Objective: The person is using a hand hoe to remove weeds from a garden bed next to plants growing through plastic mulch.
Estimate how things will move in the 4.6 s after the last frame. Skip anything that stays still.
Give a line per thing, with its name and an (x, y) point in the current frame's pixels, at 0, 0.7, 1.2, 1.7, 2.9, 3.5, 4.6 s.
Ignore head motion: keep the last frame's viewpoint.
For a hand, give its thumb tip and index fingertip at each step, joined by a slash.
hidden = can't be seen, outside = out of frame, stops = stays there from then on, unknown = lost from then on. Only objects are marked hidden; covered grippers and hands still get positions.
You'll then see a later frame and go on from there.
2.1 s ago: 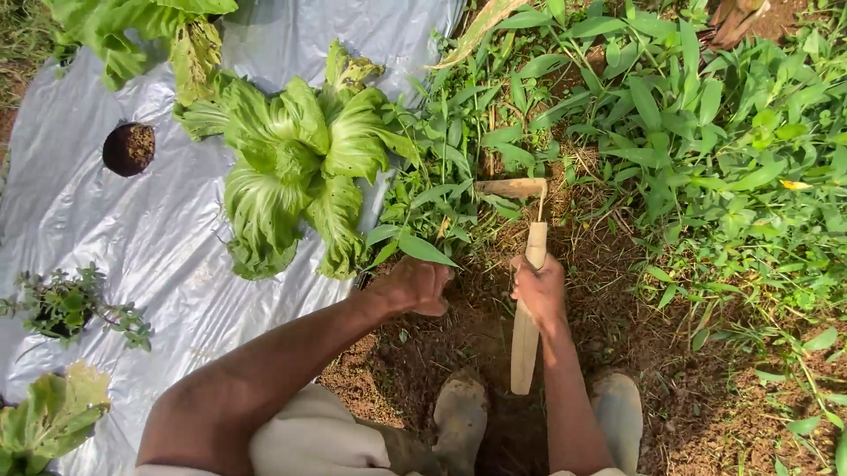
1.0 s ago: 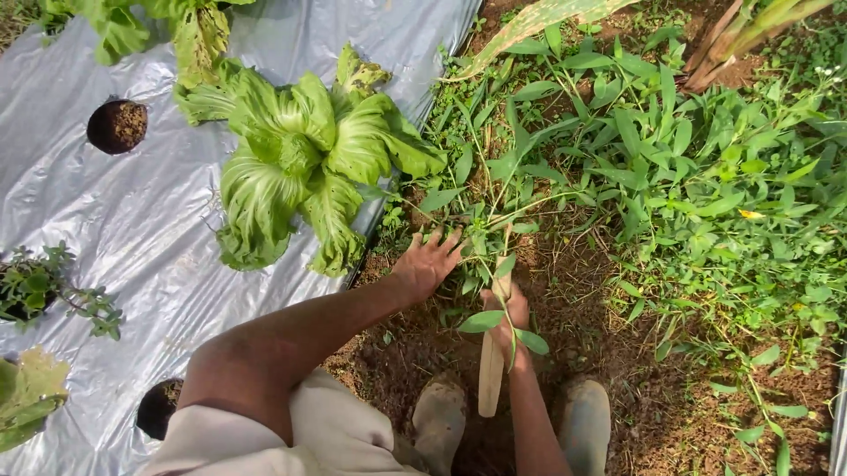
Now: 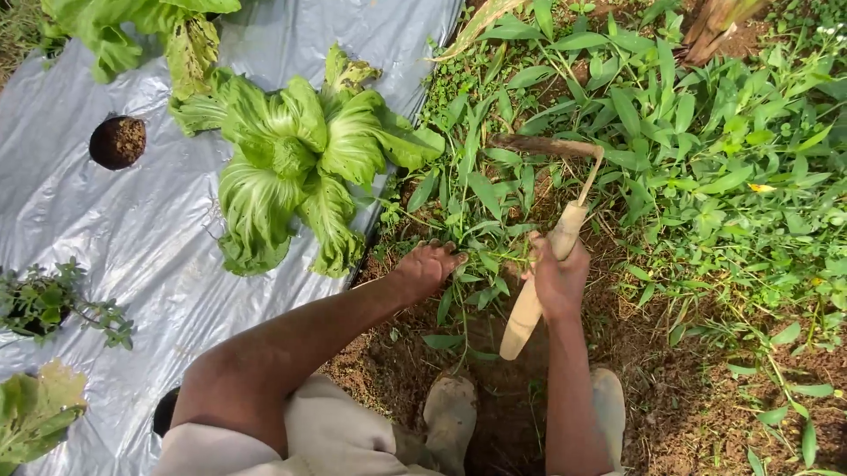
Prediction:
hand hoe with wooden handle: (565, 233) (546, 248) (493, 279) (520, 248) (562, 245) (555, 261) (579, 254)
bunch of long-stemmed leafy weeds: (476, 231) (467, 247) (481, 244) (498, 249) (444, 216) (454, 227) (418, 253)
left hand: (436, 255)/(436, 267) (445, 271)/(447, 282) (456, 289)/(470, 283) (440, 290)/(437, 293) (468, 254)/(459, 249) (475, 265)/(461, 262) (426, 286)/(417, 272)
right hand: (539, 246)/(537, 240) (524, 257)/(520, 261) (484, 292)/(485, 298) (507, 249)/(504, 253) (548, 245)/(547, 247) (539, 262)/(537, 265) (572, 242)/(567, 246)

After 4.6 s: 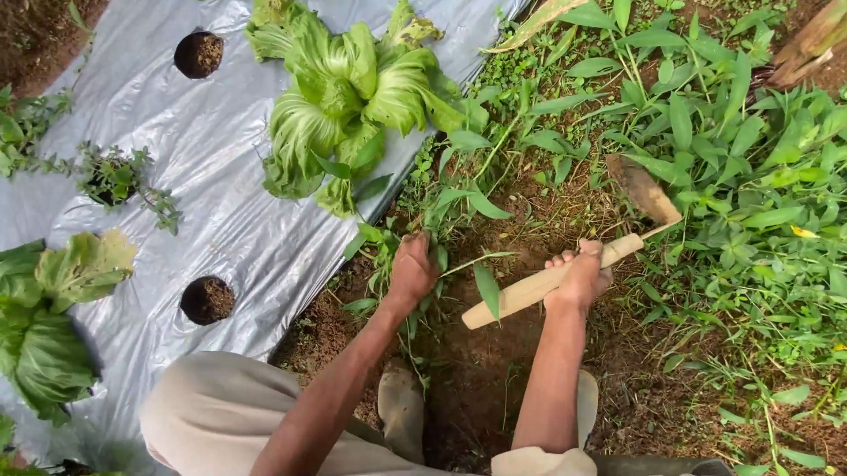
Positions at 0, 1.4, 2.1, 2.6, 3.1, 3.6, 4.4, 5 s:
hand hoe with wooden handle: (592, 262) (607, 252) (484, 252) (480, 242) (466, 264) (457, 269) (468, 253) (475, 251)
bunch of long-stemmed leafy weeds: (434, 222) (490, 254) (533, 304) stops
left hand: (437, 256)/(433, 241) (458, 301)/(464, 295) (428, 277)/(422, 271) (387, 225)/(384, 233) (417, 222)/(445, 240) (430, 225)/(453, 224) (371, 242)/(357, 251) (375, 253)/(361, 261)
right hand: (588, 248)/(582, 251) (593, 229)/(590, 236) (474, 240)/(474, 249) (467, 226)/(468, 237) (464, 248)/(463, 263) (446, 260)/(454, 272) (452, 244)/(451, 252) (464, 237)/(462, 244)

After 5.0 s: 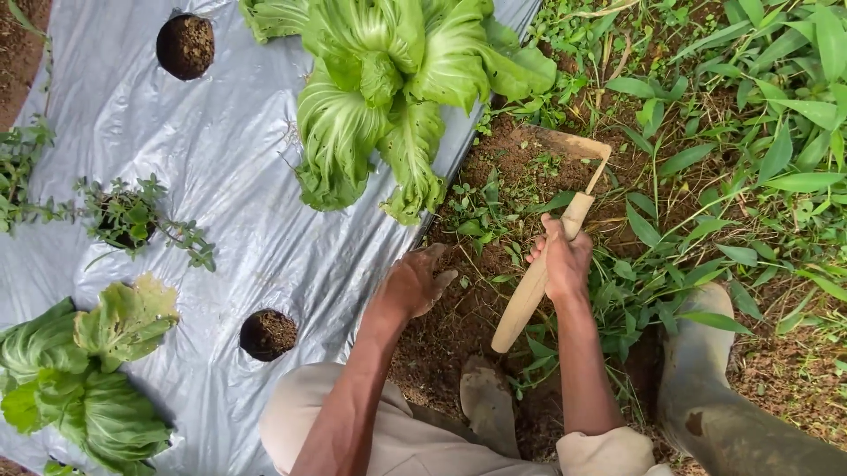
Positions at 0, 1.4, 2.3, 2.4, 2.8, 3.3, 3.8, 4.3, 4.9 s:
hand hoe with wooden handle: (564, 233) (575, 242) (542, 273) (542, 273) (516, 280) (602, 242) (558, 238) (550, 244) (561, 238)
left hand: (461, 261)/(437, 267) (452, 266)/(452, 255) (454, 265)/(448, 245) (458, 266)/(451, 244) (460, 272)/(451, 245) (468, 265)/(473, 227) (481, 249)/(486, 221) (504, 247)/(513, 211) (467, 235)/(466, 210)
right hand: (548, 218)/(545, 226) (551, 230)/(546, 236) (530, 261)/(523, 266) (530, 261)/(526, 266) (501, 275)/(496, 280) (582, 228)/(576, 232) (544, 235)/(538, 239) (534, 247)/(533, 249) (548, 238)/(553, 241)

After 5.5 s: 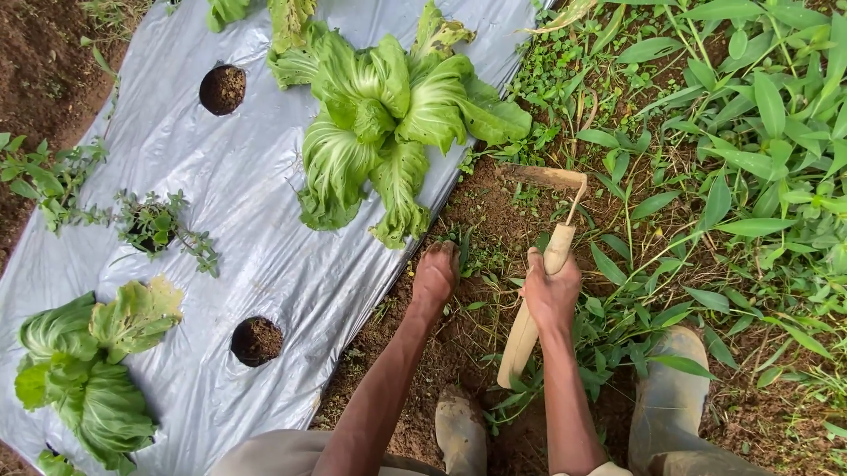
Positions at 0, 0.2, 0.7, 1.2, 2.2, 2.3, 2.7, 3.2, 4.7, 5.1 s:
hand hoe with wooden handle: (553, 258) (510, 281) (505, 290) (580, 268) (604, 219) (603, 225) (594, 230) (605, 216) (555, 218) (534, 243)
left hand: (466, 268)/(459, 273) (467, 266)/(460, 269) (460, 276)/(456, 267) (455, 264)/(455, 231) (502, 240)/(510, 207) (479, 240)/(485, 200) (493, 222)/(491, 231) (497, 282)/(499, 289) (495, 245)/(490, 253) (493, 246)/(480, 260)
right hand: (533, 255)/(536, 256) (504, 273)/(507, 276) (492, 286)/(493, 291) (566, 256)/(563, 258) (581, 215)/(578, 218) (578, 219)/(576, 223) (568, 222)/(567, 225) (585, 202)/(586, 214) (536, 213)/(537, 216) (524, 236)/(522, 240)

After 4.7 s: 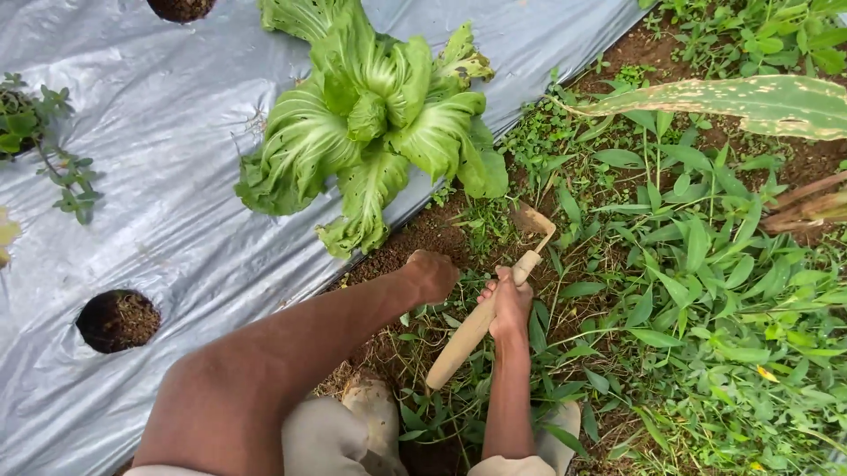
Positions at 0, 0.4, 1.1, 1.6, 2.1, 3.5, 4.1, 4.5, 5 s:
hand hoe with wooden handle: (513, 279) (485, 294) (489, 295) (503, 299) (478, 304) (466, 314) (496, 311) (517, 304) (527, 300)
left hand: (443, 282)/(433, 287) (445, 285)/(427, 294) (461, 286)/(439, 289) (427, 274)/(413, 278) (460, 285)/(440, 290) (427, 281)/(410, 282) (460, 258)/(461, 248) (439, 252)/(430, 256) (431, 228)/(452, 224)
right hand: (499, 268)/(496, 271) (478, 285)/(475, 287) (483, 287)/(474, 288) (497, 288)/(490, 290) (471, 290)/(470, 296) (454, 298)/(452, 305) (481, 322)/(482, 323) (505, 315)/(503, 313) (511, 300)/(508, 311)

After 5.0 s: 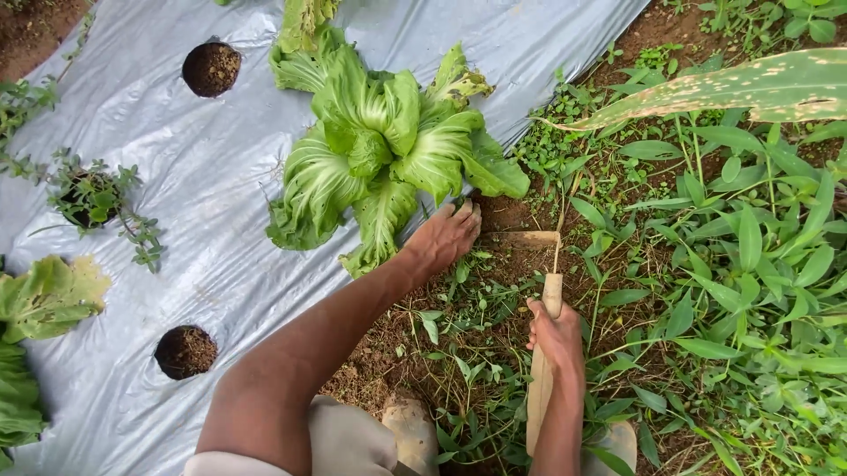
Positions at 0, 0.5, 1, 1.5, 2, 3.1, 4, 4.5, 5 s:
hand hoe with wooden handle: (551, 304) (548, 300) (546, 300) (544, 273) (527, 312) (547, 313) (528, 313) (530, 313) (560, 306)
left hand: (443, 238)/(466, 231) (457, 246)/(462, 235) (481, 278)/(474, 277) (481, 281)/(469, 275) (475, 263)/(451, 263) (472, 278)/(462, 243) (484, 251)/(469, 261) (474, 254)/(469, 266) (460, 266)/(448, 260)
right hand: (532, 304)/(531, 316) (532, 300)/(530, 310) (529, 299)/(528, 310) (526, 262)/(524, 276) (512, 319)/(512, 324) (531, 322)/(529, 325) (509, 325)/(514, 319) (511, 328)/(515, 325) (539, 313)/(540, 317)

